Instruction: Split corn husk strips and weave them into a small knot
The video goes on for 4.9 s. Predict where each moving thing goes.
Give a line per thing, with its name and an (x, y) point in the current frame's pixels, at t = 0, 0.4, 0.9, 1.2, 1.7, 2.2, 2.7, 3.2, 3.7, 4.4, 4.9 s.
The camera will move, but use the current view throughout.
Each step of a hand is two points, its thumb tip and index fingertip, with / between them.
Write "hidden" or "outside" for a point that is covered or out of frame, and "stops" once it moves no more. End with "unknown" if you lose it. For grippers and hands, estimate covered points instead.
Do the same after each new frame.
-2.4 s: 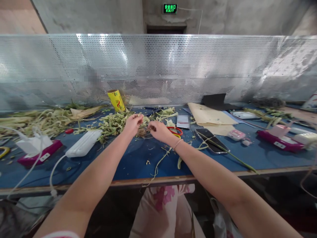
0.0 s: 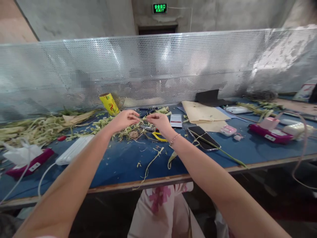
knotted corn husk strip with tail: hidden hidden hidden hidden hidden hidden hidden hidden hidden (129, 141) (137, 124)
short thin corn husk strip: (143, 118) (150, 115) (154, 116) (154, 117) (154, 117) (154, 117) (154, 117) (158, 118) (159, 122) (158, 120) (151, 117)
brown tuft of corn fibers: (133, 135) (133, 135) (133, 135) (133, 135) (133, 135) (133, 135) (133, 135) (127, 135) (121, 136) hidden hidden
left hand: (138, 123)/(139, 119) (113, 137)/(117, 135) (106, 137)/(113, 132) (112, 138)/(115, 133) (114, 132)/(114, 129) (116, 130)/(115, 125) (113, 131)/(112, 126) (147, 138)/(148, 134) (127, 128)/(128, 127) (132, 137)/(126, 138) (140, 124)/(139, 123)
right hand: (146, 120)/(147, 118) (151, 117)/(151, 116) (155, 117)/(155, 117) (155, 118)/(155, 118) (155, 119)/(155, 118) (155, 119)/(155, 118) (156, 119)/(156, 118) (160, 121)/(158, 121) (162, 124)/(159, 125) (161, 123)/(158, 123) (152, 118)/(153, 117)

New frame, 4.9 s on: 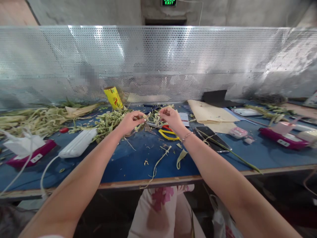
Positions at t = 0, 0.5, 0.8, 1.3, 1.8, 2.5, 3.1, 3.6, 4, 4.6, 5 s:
knotted corn husk strip with tail: (144, 120) (148, 120) (149, 119) (151, 119) (150, 116) (150, 116) (147, 115) (148, 119) stops
short thin corn husk strip: (158, 113) (153, 115) (153, 115) (153, 115) (153, 115) (152, 116) (157, 109) (153, 114) hidden hidden hidden
left hand: (147, 120)/(145, 119) (152, 122)/(149, 118) (150, 119)/(146, 117) (152, 123)/(150, 120) (151, 119)/(150, 120) (152, 119)/(152, 120) (149, 114)/(152, 116) (148, 114)/(150, 119) (150, 115)/(149, 118) (149, 120)/(151, 117) (149, 118)/(151, 117)
right hand: (159, 114)/(160, 113) (155, 116)/(155, 115) (154, 115)/(156, 115) (153, 114)/(155, 114) (154, 116)/(156, 113) (155, 118)/(153, 118) (159, 110)/(162, 108) (154, 115)/(156, 112) (154, 116)/(155, 114) stops

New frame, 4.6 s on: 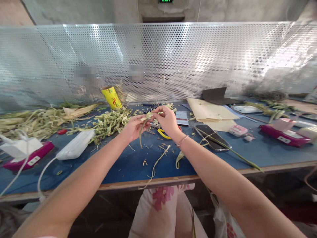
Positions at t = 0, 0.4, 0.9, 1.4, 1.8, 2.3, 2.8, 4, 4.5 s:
left hand: (147, 119)/(149, 116) (147, 118)/(149, 117) (149, 118)/(150, 115) (148, 116)/(149, 117) (148, 115)/(149, 117) (149, 116)/(149, 119) (149, 117)/(147, 119) (152, 120)/(149, 116) (152, 123)/(148, 123)
right hand: (154, 115)/(154, 113) (154, 115)/(153, 114) (154, 117)/(153, 117) (155, 117)/(152, 119) (151, 117)/(152, 116) (150, 119)/(151, 120) (149, 121)/(151, 119) (150, 117)/(155, 124) (149, 119)/(155, 125)

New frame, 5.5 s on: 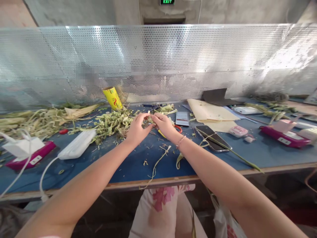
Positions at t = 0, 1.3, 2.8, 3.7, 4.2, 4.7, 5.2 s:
knotted corn husk strip with tail: (149, 119) (149, 119) (149, 125) (150, 123) (149, 125) (149, 124) (150, 123)
left hand: (152, 124)/(150, 116) (152, 123)/(151, 117) (153, 123)/(151, 121) (153, 125)/(154, 117) (154, 127)/(154, 122) (152, 121)/(150, 119) (153, 120)/(152, 118)

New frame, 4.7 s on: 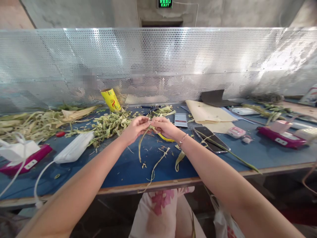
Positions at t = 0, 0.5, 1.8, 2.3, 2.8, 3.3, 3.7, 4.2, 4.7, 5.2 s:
knotted corn husk strip with tail: (148, 126) (148, 125) (149, 124) (149, 124) (149, 127) (148, 127) (136, 124) (134, 123) (139, 125) (145, 125)
left hand: (151, 123)/(149, 121) (152, 122)/(150, 120) (154, 128)/(152, 120) (154, 128)/(152, 122) (151, 123)/(150, 123) (152, 126)/(151, 125) (143, 119)/(141, 120) (140, 118)/(137, 120) (145, 121)/(143, 123) (149, 121)/(147, 123)
right hand: (150, 123)/(157, 128) (151, 121)/(158, 126) (149, 120)/(158, 126) (150, 120)/(157, 127) (150, 121)/(157, 127) (149, 121)/(157, 127) (150, 123)/(154, 129) (154, 130)/(153, 133) (153, 118)/(152, 121) (150, 123)/(150, 126)

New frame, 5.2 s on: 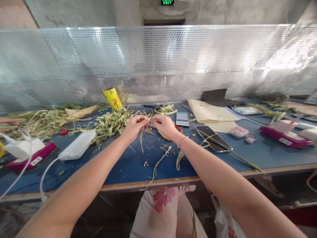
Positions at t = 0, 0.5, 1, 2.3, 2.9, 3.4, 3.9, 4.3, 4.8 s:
right hand: (152, 122)/(152, 125) (151, 122)/(152, 126) (154, 125)/(144, 119) (150, 124)/(151, 125) (155, 125)/(154, 127) (156, 127)/(155, 128) (153, 120)/(150, 123) (154, 121)/(153, 126) (154, 120)/(152, 121)

